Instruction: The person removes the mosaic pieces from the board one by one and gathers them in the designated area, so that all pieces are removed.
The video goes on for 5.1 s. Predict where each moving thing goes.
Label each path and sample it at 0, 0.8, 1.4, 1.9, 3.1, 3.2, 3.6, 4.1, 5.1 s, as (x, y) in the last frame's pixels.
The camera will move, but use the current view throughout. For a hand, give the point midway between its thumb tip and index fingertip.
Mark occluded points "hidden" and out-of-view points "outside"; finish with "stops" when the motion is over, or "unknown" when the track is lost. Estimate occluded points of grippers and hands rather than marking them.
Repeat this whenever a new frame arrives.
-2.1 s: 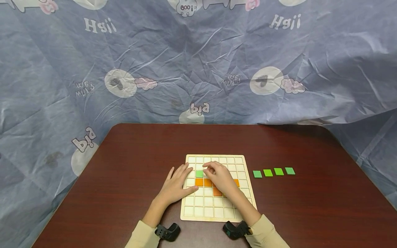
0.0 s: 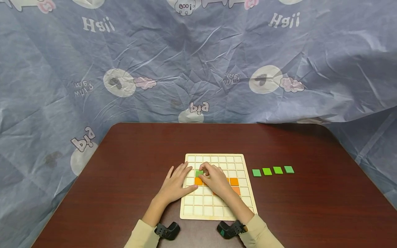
light green square tile: (199, 173) (200, 172) (204, 170) (211, 170) (250, 168) (255, 167) (276, 165) (298, 166) (297, 168)
right hand: (203, 174) (203, 171) (207, 168) (215, 168) (255, 165) (260, 164) (282, 161) (304, 162) (301, 166)

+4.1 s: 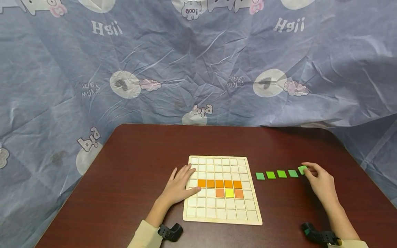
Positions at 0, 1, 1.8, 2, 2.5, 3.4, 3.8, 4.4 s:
right hand: (309, 166) (306, 170) (306, 169) (307, 169) (309, 169) (277, 162) (256, 172) (241, 184)

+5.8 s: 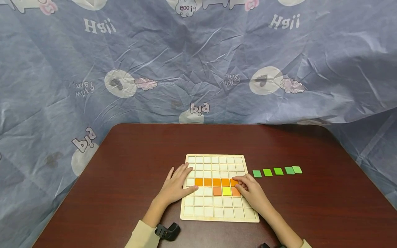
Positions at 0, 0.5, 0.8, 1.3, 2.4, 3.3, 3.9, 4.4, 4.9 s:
orange square tile: (234, 183) (235, 183) (235, 183) (237, 182) (263, 182) (260, 183) stops
right hand: (238, 183) (239, 183) (239, 184) (240, 182) (265, 181) (263, 182) (263, 180) (262, 178) (241, 173)

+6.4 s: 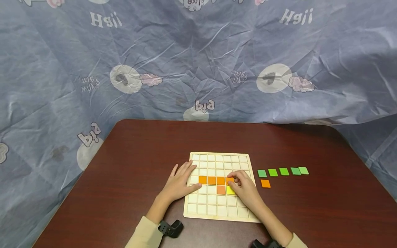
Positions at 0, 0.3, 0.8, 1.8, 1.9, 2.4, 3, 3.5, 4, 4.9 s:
orange square tile: (230, 181) (230, 181) (230, 180) (259, 175) (264, 175) (278, 180) (277, 182) stops
right hand: (232, 181) (232, 181) (232, 179) (261, 174) (266, 173) (280, 178) (280, 181) stops

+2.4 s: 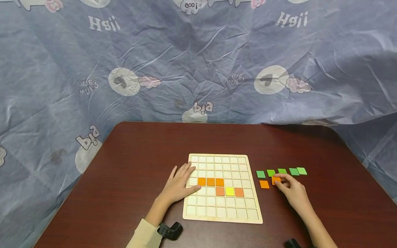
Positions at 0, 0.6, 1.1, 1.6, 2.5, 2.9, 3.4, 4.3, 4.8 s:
right hand: (279, 178) (278, 181) (278, 181) (277, 181) (276, 181) (278, 179) (259, 176) (224, 181) (222, 182)

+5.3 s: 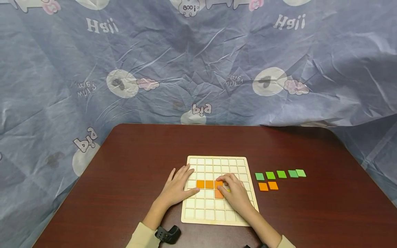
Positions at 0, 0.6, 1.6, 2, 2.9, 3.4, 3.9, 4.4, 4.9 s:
orange square tile: (219, 185) (219, 185) (220, 185) (234, 177) (286, 179) (285, 182) stops
right hand: (221, 185) (221, 186) (222, 185) (236, 178) (288, 177) stops

